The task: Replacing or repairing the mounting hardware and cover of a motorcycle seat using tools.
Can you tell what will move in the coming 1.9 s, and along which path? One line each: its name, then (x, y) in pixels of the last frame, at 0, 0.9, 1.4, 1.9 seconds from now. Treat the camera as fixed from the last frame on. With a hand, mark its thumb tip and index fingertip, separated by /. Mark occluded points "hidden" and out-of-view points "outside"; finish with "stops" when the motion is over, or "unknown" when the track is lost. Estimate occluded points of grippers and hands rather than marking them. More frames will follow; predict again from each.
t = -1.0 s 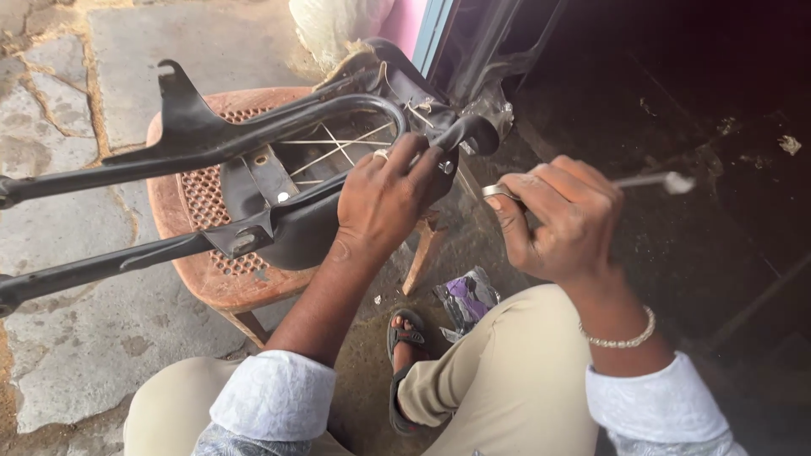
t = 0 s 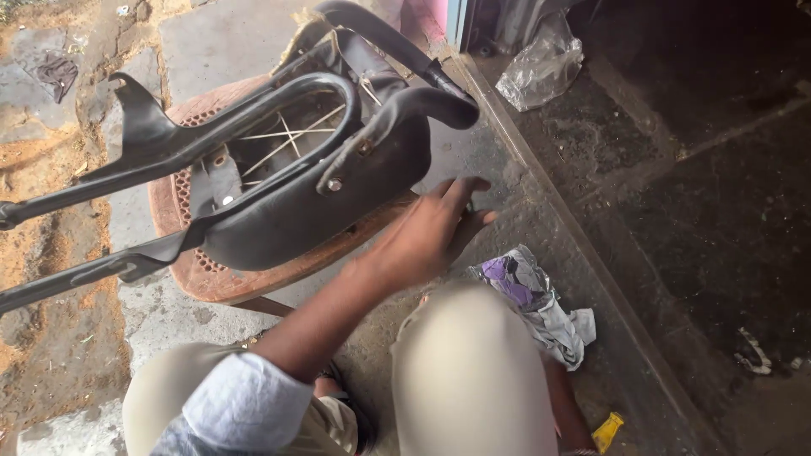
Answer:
small silver bolt: (470, 205) (530, 261) (477, 374) (467, 380)
left hand: (491, 218)/(484, 182) (549, 279)/(547, 220) (465, 238)/(478, 207) (485, 219)/(502, 214)
right hand: (526, 319)/(520, 322) (512, 289)/(530, 260) (472, 369)/(475, 385) (470, 362)/(473, 378)

